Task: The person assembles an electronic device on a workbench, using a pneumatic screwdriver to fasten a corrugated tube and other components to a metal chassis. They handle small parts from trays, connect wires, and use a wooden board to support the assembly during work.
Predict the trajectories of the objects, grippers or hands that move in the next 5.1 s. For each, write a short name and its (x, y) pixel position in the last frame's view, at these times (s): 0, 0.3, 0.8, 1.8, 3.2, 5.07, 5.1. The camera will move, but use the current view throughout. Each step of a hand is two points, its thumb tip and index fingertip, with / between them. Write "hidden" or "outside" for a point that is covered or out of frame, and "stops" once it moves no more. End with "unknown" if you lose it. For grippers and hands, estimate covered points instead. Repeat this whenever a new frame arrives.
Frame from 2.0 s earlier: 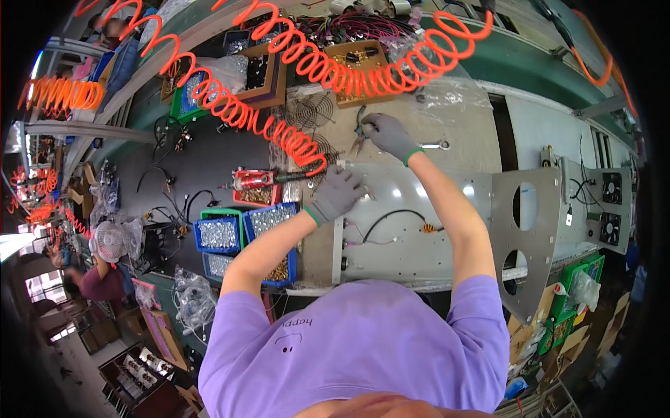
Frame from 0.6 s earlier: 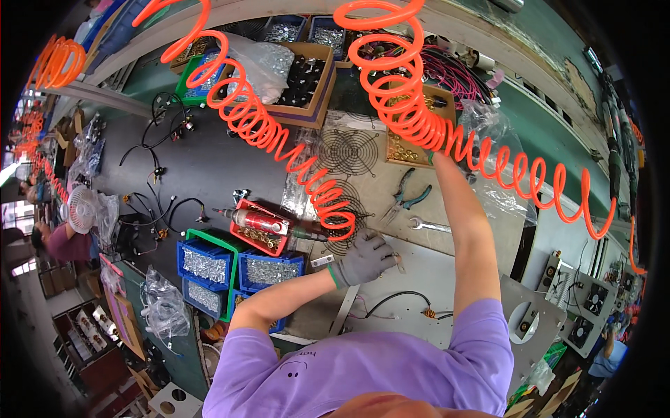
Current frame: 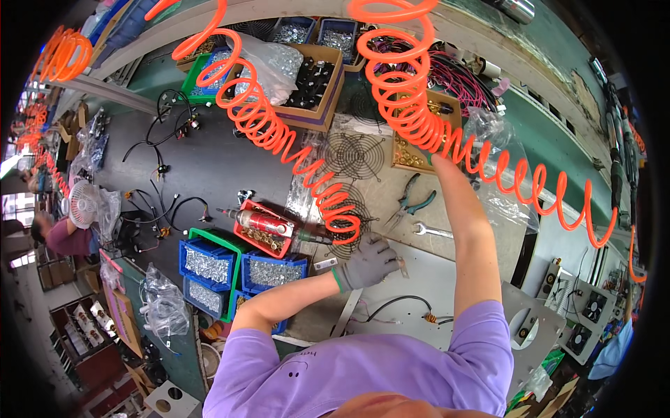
small brass fitting: hidden hidden (397, 265) (364, 264) (371, 253) hidden hidden
left hand: (388, 268)/(400, 264) (387, 269)/(398, 265) (378, 269)/(386, 269) (366, 266)/(366, 265) (300, 310)/(305, 304) (151, 330)/(154, 326) (150, 333)/(152, 329)
right hand: (417, 127)/(418, 123) (421, 148)/(422, 141) (406, 274)/(405, 268) (371, 275)/(376, 269) (378, 261)/(376, 257) (401, 250)/(396, 256) (400, 248)/(396, 256)

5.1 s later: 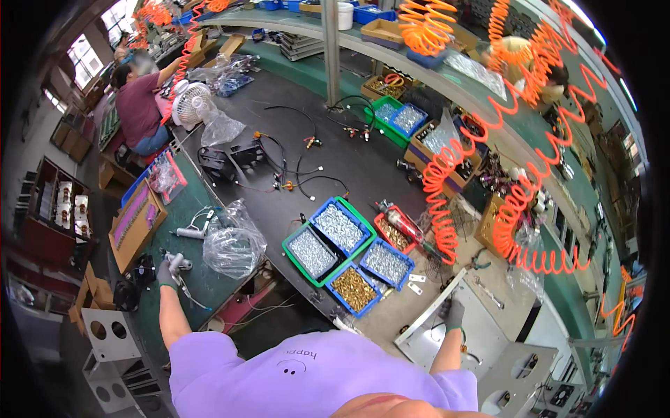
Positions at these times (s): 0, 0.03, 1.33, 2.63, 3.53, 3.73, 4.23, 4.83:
silver coiled tube with bracket and wires: (176, 261) (178, 260) (169, 246) (279, 221) (419, 227) (461, 252) (462, 305) (463, 314)
small silver nut: hidden hidden hidden hidden (468, 296) (487, 313) hidden hidden
left hand: (171, 255)/(176, 254) (167, 256)/(172, 255) (169, 252)/(182, 248) (278, 229)/(287, 220) (419, 242)/(427, 228) (454, 264)/(465, 251) (466, 289)/(474, 292) (474, 308)/(479, 307)
right hand: (455, 296)/(449, 301) (455, 296)/(448, 302) (453, 269)/(452, 266) (396, 195)/(402, 191) (470, 305)/(470, 293) (487, 320)/(486, 309) (478, 301)/(480, 291) (474, 307)/(469, 302)

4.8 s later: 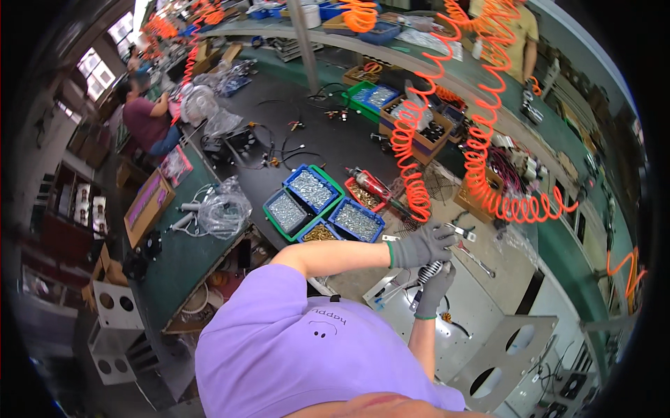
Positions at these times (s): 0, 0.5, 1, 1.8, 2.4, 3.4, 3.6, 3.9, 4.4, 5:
silver coiled tube with bracket and wires: (432, 268) (433, 244) (406, 239) (422, 258) (417, 269) (422, 267) stops
small silver nut: hidden hidden (437, 273) (428, 251) hidden hidden hidden hidden hidden hidden
left hand: (439, 256)/(444, 255) (440, 241)/(442, 250) (415, 237)/(411, 244) (425, 269)/(416, 263) (423, 278)/(414, 265) (425, 277)/(415, 261) stops
right hand: (447, 262)/(443, 259) (444, 262)/(444, 258) (438, 274)/(437, 271) (429, 255)/(428, 253) (423, 258)/(420, 253) stops

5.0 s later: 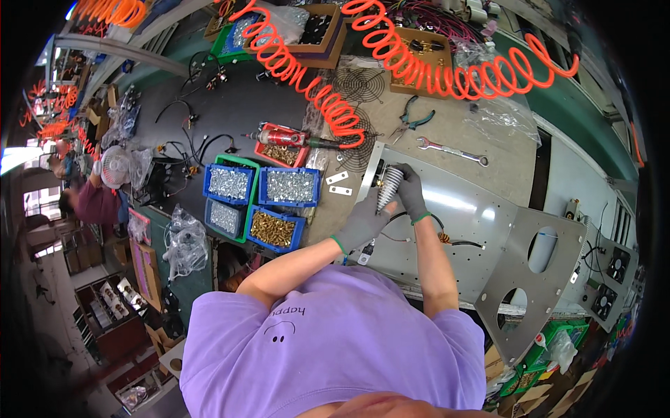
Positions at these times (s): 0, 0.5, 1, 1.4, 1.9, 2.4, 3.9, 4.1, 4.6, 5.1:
silver coiled tube with bracket and wires: (388, 189) (386, 188) (378, 184) (373, 183) (377, 173) (373, 171) (364, 186) (364, 188) (358, 176) (373, 186)
right-angle pneumatic driver: hidden hidden hidden hidden hidden hidden (429, 248) (420, 239) (418, 233) (419, 231)
left hand: (394, 204)/(380, 194) (393, 202)/(381, 196) (386, 195)/(379, 190) (379, 190)/(374, 193) (379, 187)/(374, 190) (374, 189)/(370, 191) (374, 176)/(376, 163) (375, 179)/(379, 163) (370, 162)/(376, 164) (375, 156)/(378, 149)
right hand: (393, 177)/(389, 167) (393, 174)/(390, 167) (390, 166)/(388, 166) (389, 160)/(385, 169) (619, 144)/(628, 166) unknown

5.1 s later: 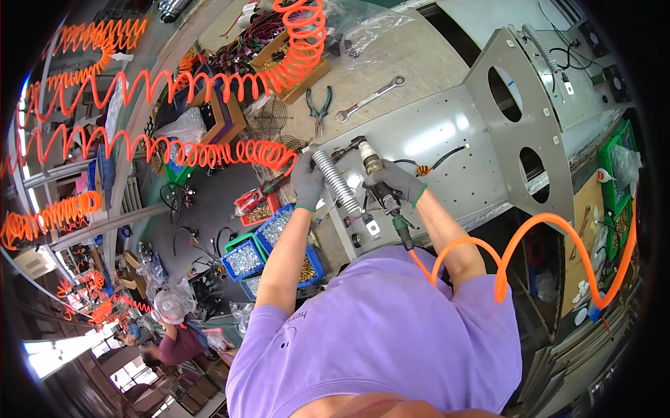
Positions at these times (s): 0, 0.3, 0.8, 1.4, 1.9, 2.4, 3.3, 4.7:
silver coiled tube with bracket and wires: (336, 182) (309, 186) (311, 188) (318, 186) (311, 184) (315, 186) (316, 188) (331, 189)
right-angle pneumatic driver: (381, 186) (381, 189) (381, 187) (376, 190) (375, 191) (373, 191) (374, 194) outside
right hand: (369, 181)/(367, 173) (370, 185)/(368, 178) (368, 187)/(369, 178) (363, 190)/(363, 180) (364, 193)/(363, 182) stops

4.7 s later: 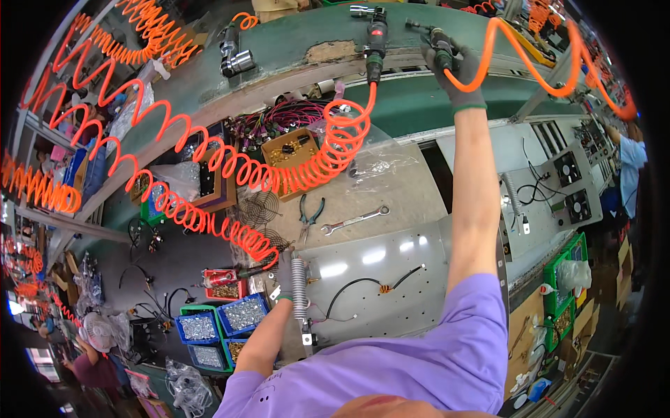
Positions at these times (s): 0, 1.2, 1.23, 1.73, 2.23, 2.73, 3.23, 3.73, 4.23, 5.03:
silver combination wrench: (355, 219) (355, 219) (355, 219) (355, 222) (355, 248) (350, 275) (320, 278) (314, 261) (317, 255) (323, 312)
left hand: (306, 260)/(292, 248) (302, 258)/(291, 247) (301, 259)/(290, 248) (299, 256)/(291, 248) (301, 254)/(288, 245) (297, 282)/(298, 274) (295, 269)/(290, 260) (296, 288)/(295, 265) (309, 306)/(294, 296) (319, 319)/(298, 302)
right hand: (448, 43)/(440, 40) (311, 280)/(313, 282) (311, 282)/(314, 285) (349, 227)/(348, 222) (347, 246)/(346, 239) (342, 270)/(341, 273) (310, 273)/(314, 278) (304, 261)/(310, 274) (303, 261)/(314, 263) (314, 298)/(313, 282)

